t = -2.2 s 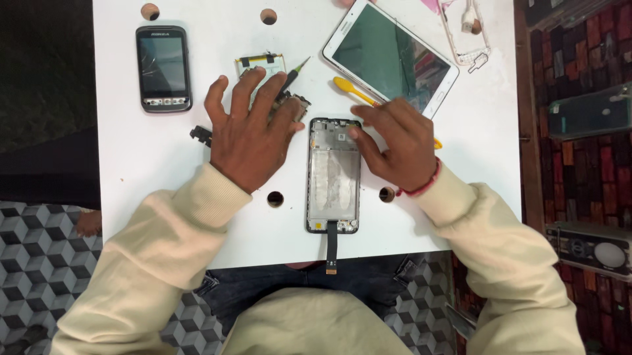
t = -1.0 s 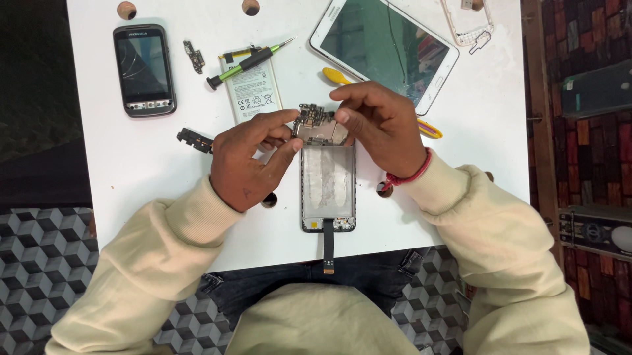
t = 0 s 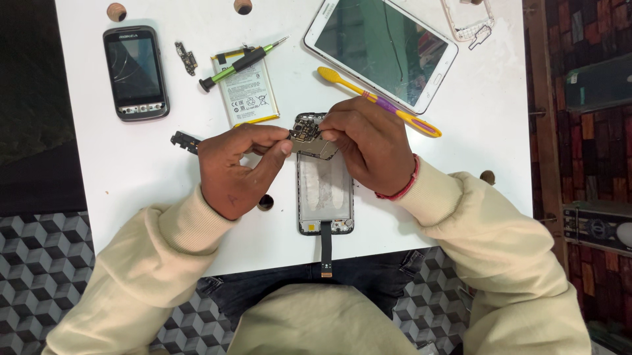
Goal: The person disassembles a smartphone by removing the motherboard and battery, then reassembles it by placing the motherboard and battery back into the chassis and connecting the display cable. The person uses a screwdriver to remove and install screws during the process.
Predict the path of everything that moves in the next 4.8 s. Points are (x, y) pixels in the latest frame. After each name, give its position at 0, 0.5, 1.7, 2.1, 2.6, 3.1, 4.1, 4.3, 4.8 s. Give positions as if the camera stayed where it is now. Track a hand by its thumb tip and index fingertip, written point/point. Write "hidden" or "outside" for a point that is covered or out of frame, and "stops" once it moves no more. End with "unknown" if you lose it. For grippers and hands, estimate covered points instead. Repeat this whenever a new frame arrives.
phone motherboard: (313, 138) (312, 139) (312, 145) (313, 143) (313, 144) (307, 134) (332, 120) (328, 130) (325, 132)
left hand: (288, 144)/(284, 133) (287, 144)/(283, 134) (286, 155)/(284, 151) (287, 154)/(284, 146) (287, 152)/(284, 144) (270, 139)/(268, 132) (288, 142)/(287, 122) (302, 161)/(298, 118) (306, 158)/(300, 116)
right hand: (324, 130)/(329, 123) (322, 131)/(327, 127) (322, 145)/(332, 136) (327, 137)/(330, 122) (328, 137)/(331, 127) (330, 143)/(329, 115) (354, 141)/(353, 100) (344, 149)/(343, 111) (343, 153)/(338, 115)

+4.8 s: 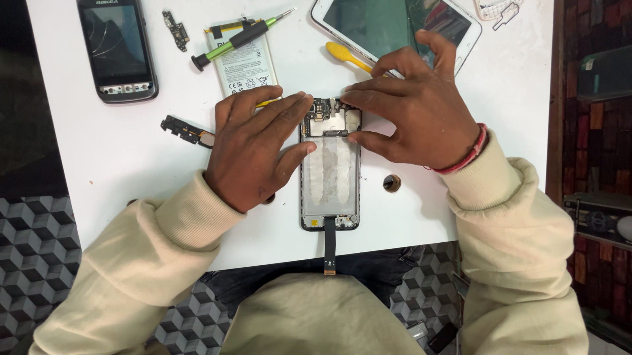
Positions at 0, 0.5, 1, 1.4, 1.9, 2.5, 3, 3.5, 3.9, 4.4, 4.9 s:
green and black screwdriver: (240, 39) (240, 39) (240, 39) (240, 39) (240, 39) (245, 44) (285, 96) (327, 119) (290, 99) (306, 103) (314, 139)
yellow and purple toothbrush: (368, 69) (368, 69) (368, 69) (368, 69) (361, 69) (364, 76) (391, 86) stops
left hand: (311, 147)/(306, 100) (310, 147)/(307, 108) (306, 140)/(308, 115) (257, 125)/(280, 104) (213, 84)/(204, 43) (216, 66)/(207, 37) (272, 118)/(254, 102) (325, 189)/(307, 153) (296, 130)/(292, 109) (272, 122)/(291, 102) (312, 152)/(312, 132)
right hand: (351, 142)/(348, 100) (349, 148)/(345, 103) (351, 134)/(342, 108) (351, 122)/(347, 110) (375, 84)/(366, 72) (366, 82)/(365, 71) (333, 109)/(336, 72) (332, 141)/(320, 134) (338, 129)/(319, 120) (329, 126)/(317, 106) (333, 131)/(321, 121)

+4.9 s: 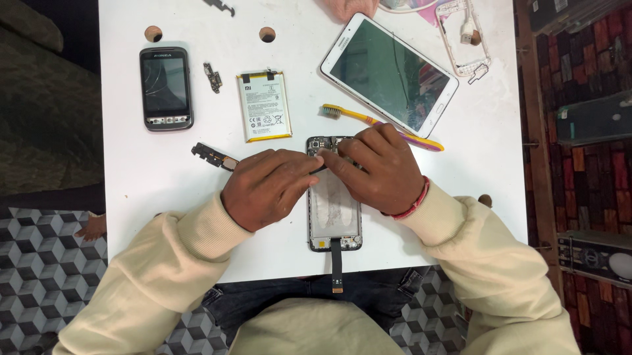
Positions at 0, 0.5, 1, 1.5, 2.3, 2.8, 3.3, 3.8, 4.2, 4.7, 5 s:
green and black screwdriver: (318, 168) (393, 119) (378, 117) (366, 126) (371, 126) (367, 133) (379, 131) (383, 137) (392, 126) (382, 107) (384, 104)
left hand: (316, 177)/(317, 159) (297, 162)/(294, 124) (322, 194)/(319, 149) (326, 199)/(322, 154) (271, 147)/(284, 140) (206, 124)/(205, 103) (256, 143)/(261, 110) (191, 129)/(215, 109) (233, 118)/(228, 96) (246, 126)/(237, 95) (249, 129)/(241, 100)
right hand: (334, 161)/(325, 152) (365, 127)/(376, 108) (353, 134)/(367, 111) (348, 140)/(353, 119) (351, 139)/(354, 123) (351, 143)/(353, 131) (355, 140)/(358, 130) (366, 143)/(362, 128) (375, 133)/(397, 101) (370, 122)/(401, 90) (368, 118)/(406, 85)

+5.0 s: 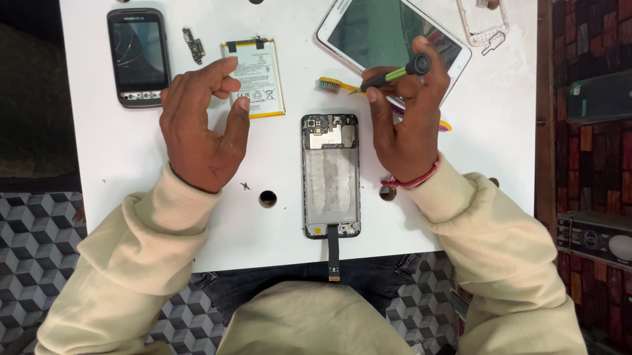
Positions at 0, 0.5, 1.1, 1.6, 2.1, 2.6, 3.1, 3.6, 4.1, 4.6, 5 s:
green and black screwdriver: (391, 76) (382, 87) (389, 93) (374, 100) (369, 104) (374, 105) (369, 107) (367, 113) (362, 115) (362, 116) (369, 110)
left hand: (241, 102)/(231, 69) (241, 108)/(245, 82) (155, 78)/(123, 31) (167, 109)/(181, 110) (200, 128)/(211, 130) (219, 114)/(236, 78) (227, 125)/(246, 137) (256, 113)/(261, 96) (261, 116)/(266, 104) (263, 117)/(270, 108) (246, 107)/(242, 70)
right hand: (373, 92)/(417, 52) (367, 98)/(421, 57) (371, 108)/(434, 75) (359, 113)/(409, 82) (353, 114)/(401, 73) (357, 115)/(394, 79) (355, 118)/(386, 82) (351, 122)/(393, 87) (348, 125)/(380, 90) (347, 125)/(381, 93) (354, 120)/(392, 82)

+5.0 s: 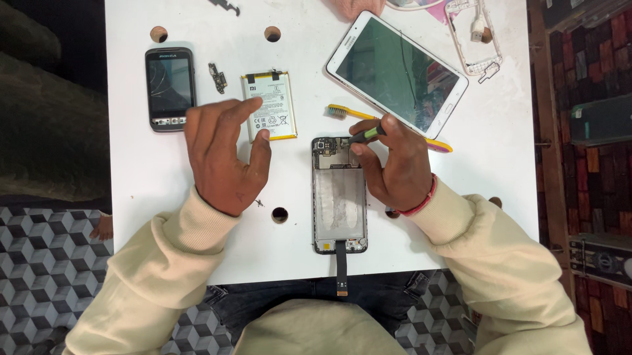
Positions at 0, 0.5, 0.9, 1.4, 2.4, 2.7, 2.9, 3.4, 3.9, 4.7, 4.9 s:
left hand: (259, 133)/(256, 102) (265, 136)/(257, 98) (266, 136)/(259, 99) (268, 138)/(261, 99) (291, 157)/(257, 88) (282, 148)/(261, 99) (279, 148)/(263, 105) (279, 145)/(264, 103) (277, 145)/(260, 102) (270, 111)/(257, 81) (292, 100)/(252, 62)
right hand: (356, 144)/(385, 111) (353, 146)/(376, 115) (352, 146)/(376, 116) (351, 148)/(374, 118) (357, 143)/(381, 112) (356, 142)/(382, 111) (355, 144)/(378, 114) (354, 145)/(378, 116) (355, 143)/(385, 110) (353, 144)/(375, 112) (354, 143)/(379, 114)

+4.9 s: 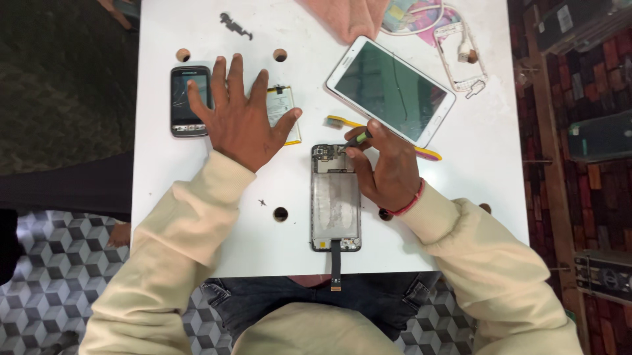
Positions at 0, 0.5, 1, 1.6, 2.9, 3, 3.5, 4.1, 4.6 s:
green and black screwdriver: (359, 138) (423, 139) (382, 121) (365, 127) (362, 132) (361, 132) (401, 112) (412, 107) (436, 90)
white phone battery with yellow edges: (279, 112) (280, 112) (288, 126) (293, 127) (286, 126) (285, 127) (297, 150) (339, 199) (347, 200)
left hand: (297, 109)/(263, 75) (293, 115)/(266, 85) (309, 126)/(274, 81) (308, 160)/(289, 79) (300, 131)/(290, 111) (301, 132)/(291, 113) (292, 130)/(292, 123) (346, 193)/(352, 165) (356, 214)/(364, 168)
right hand: (352, 147)/(370, 117) (412, 143)/(466, 135) (375, 130)/(410, 110) (353, 147)/(380, 108) (352, 149)/(376, 114) (352, 148)/(377, 115) (385, 131)/(428, 94) (428, 113)/(443, 91) (453, 96)/(476, 74)

